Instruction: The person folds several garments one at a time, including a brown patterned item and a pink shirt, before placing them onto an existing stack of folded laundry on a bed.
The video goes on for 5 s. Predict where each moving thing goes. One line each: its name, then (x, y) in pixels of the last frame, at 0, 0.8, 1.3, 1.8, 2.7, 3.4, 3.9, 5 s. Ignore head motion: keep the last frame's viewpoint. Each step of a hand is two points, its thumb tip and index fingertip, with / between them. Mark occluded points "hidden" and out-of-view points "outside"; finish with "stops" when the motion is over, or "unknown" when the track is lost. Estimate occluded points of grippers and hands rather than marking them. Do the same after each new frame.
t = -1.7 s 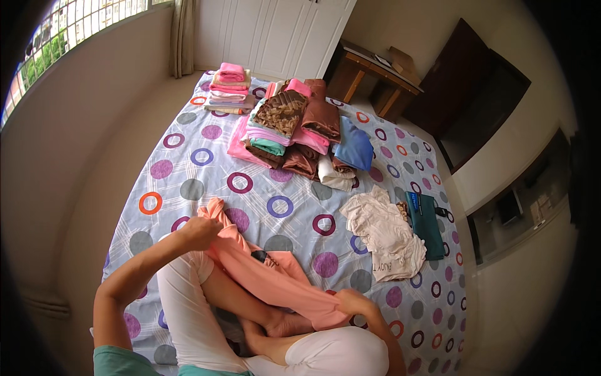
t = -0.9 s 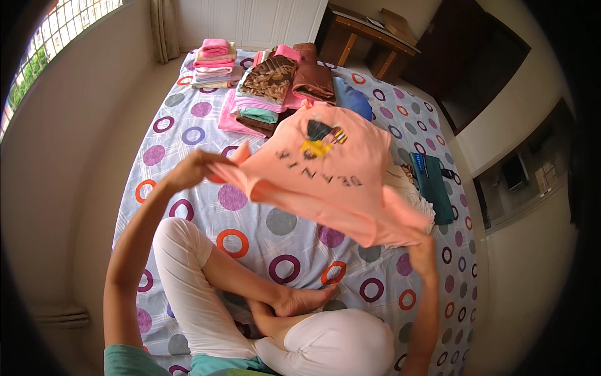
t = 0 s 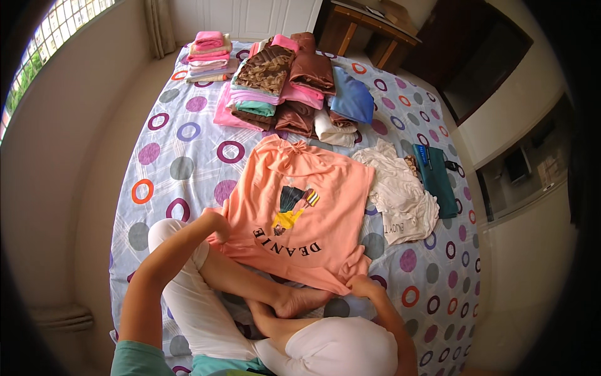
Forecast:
peach-pink printed T-shirt: (296, 212) (297, 214) (297, 206) (296, 206) (296, 209) (299, 202) (306, 185) (310, 187)
left hand: (223, 242)/(221, 236) (272, 148)/(279, 141) (267, 136)/(267, 133) (263, 140)/(268, 130) (262, 237)/(258, 226) (246, 228)/(248, 223) (250, 189)/(244, 170) (231, 193)/(222, 194)
right hand: (347, 289)/(347, 287) (367, 178)/(364, 169) (377, 171)/(378, 170) (366, 175)/(369, 163) (346, 253)/(348, 246) (347, 267)/(345, 263) (351, 217)/(352, 212) (363, 237)/(366, 242)

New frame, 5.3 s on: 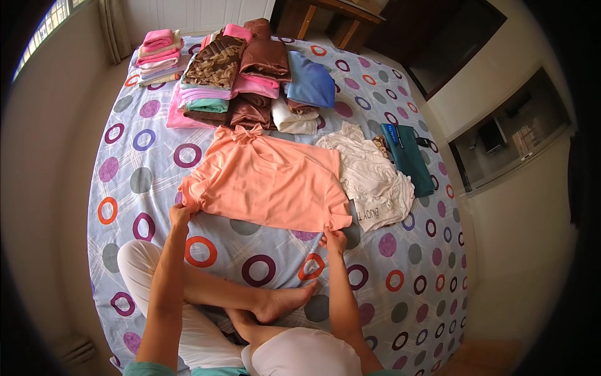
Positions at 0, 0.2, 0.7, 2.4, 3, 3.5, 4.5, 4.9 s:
peach-pink printed T-shirt: (268, 181) (268, 182) (269, 180) (263, 198) (262, 216) stops
left hand: (195, 206)/(193, 205) (188, 196)/(188, 190) (201, 200)/(195, 191) (182, 214)/(184, 212) (184, 233)/(180, 231) (202, 194)/(204, 190) (213, 172)/(212, 169) (208, 165)/(206, 162)
right hand: (326, 226)/(327, 230) (333, 221)/(334, 224) (333, 213)/(332, 215) (355, 223)/(351, 222) (342, 248)/(341, 248) (324, 196)/(329, 191) (332, 184)/(333, 182) (338, 182)/(338, 180)

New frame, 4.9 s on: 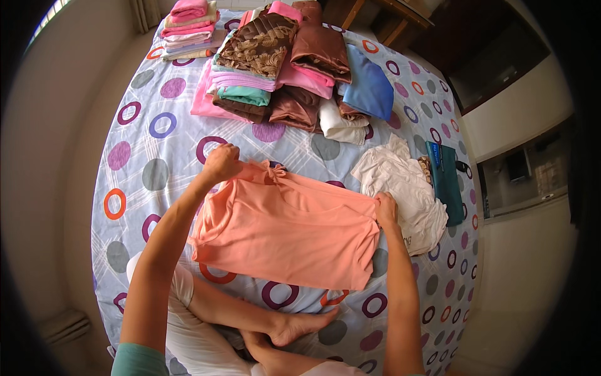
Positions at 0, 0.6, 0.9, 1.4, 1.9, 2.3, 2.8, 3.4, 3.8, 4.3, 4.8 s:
peach-pink printed T-shirt: (286, 228) (291, 227) (290, 225) (293, 227) (288, 227) (287, 223) (282, 226) (288, 226) (304, 228) (299, 227) (298, 227)
left hand: (237, 164)/(234, 160) (258, 195)/(255, 176) (274, 230)/(268, 199) (259, 189)/(265, 175) (262, 186)/(264, 170) (274, 237)/(272, 211) (208, 226)/(200, 223) (199, 231)/(202, 223) (246, 260)/(250, 258) (222, 242)/(219, 237) (211, 235)/(207, 235)
right hand: (377, 201)/(377, 200) (352, 210)/(355, 199) (330, 226)/(334, 211) (340, 203)/(339, 194) (336, 205)/(340, 191) (322, 234)/(328, 216) (263, 179)/(258, 171) (217, 198)/(221, 197) (274, 199)/(274, 197) (246, 194)/(253, 190) (238, 184)/(238, 182)

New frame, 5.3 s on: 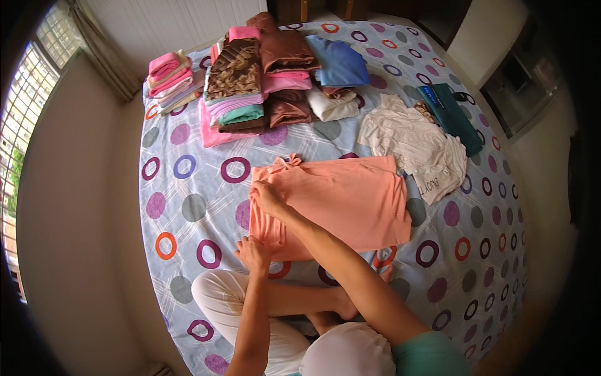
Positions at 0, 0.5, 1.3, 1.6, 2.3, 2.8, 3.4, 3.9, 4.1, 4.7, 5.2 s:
left hand: (260, 242)/(256, 241) (279, 248)/(272, 228) (294, 255)/(290, 234) (300, 253)/(296, 235) (350, 242)/(351, 227) (370, 255)/(377, 232) (381, 263)/(388, 238) (385, 258)/(389, 238) (381, 263)/(387, 241) (277, 233)/(270, 210) (294, 231)/(286, 208)
right hand: (253, 193)/(254, 190) (291, 208)/(287, 191) (398, 193)/(403, 196) (395, 195)/(401, 196) (392, 216)/(391, 211) (386, 220)/(385, 213) (385, 181)/(385, 181) (373, 196)/(375, 182) (369, 200)/(374, 182) (400, 223)/(406, 221) (388, 224)/(391, 221)

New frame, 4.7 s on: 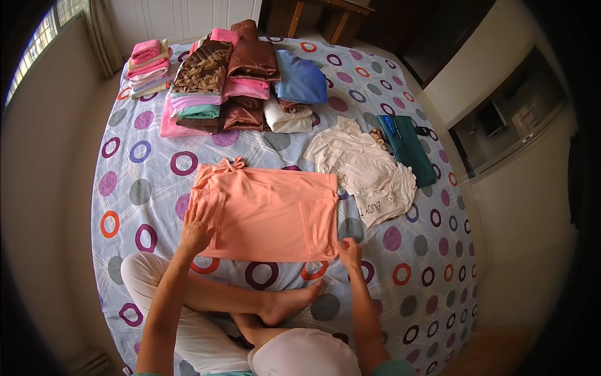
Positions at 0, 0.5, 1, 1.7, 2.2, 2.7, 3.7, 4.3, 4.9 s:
peach-pink printed T-shirt: (267, 212) (261, 212) (253, 210) (251, 212) (230, 214) (228, 210) stops
left hand: (212, 230)/(210, 206) (228, 231)/(224, 207) (307, 220)/(306, 224) (305, 237)/(308, 231) (221, 234)/(226, 228) (196, 239)/(201, 231) (189, 234)/(190, 228) (208, 229)/(202, 208) (224, 226)/(216, 202)
right hand: (337, 242)/(344, 241) (325, 240)/(328, 239) (301, 230)/(301, 224) (317, 183)/(319, 182) (239, 169)/(245, 163) (209, 171)/(216, 168) (249, 252)/(249, 241) (242, 245)/(244, 231) (254, 227)/(267, 209)

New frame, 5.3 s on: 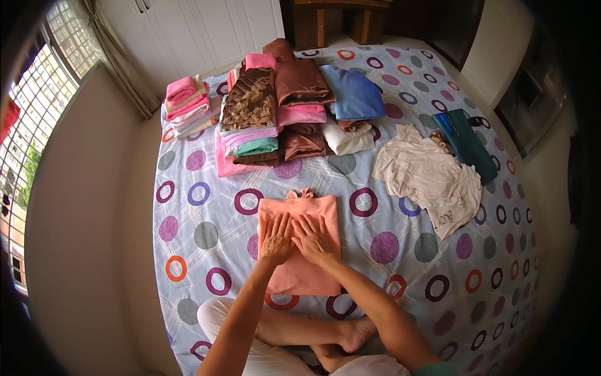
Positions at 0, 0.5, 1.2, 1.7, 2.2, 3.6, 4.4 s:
peach-pink printed T-shirt: (300, 244) (300, 244) (301, 244) (299, 242) (302, 243) (312, 232) (319, 248)
left hand: (295, 238)/(290, 217) (290, 218)/(285, 202) (281, 223)/(265, 202) (294, 259)/(289, 236) (301, 276)/(292, 254) (313, 265)/(308, 249) (319, 277)/(317, 259)
right hand: (295, 238)/(296, 219) (319, 211)/(321, 194) (330, 214)/(335, 197) (315, 274)/(316, 254) (337, 291)/(333, 276) (357, 264)/(353, 260) (338, 274)/(334, 268)

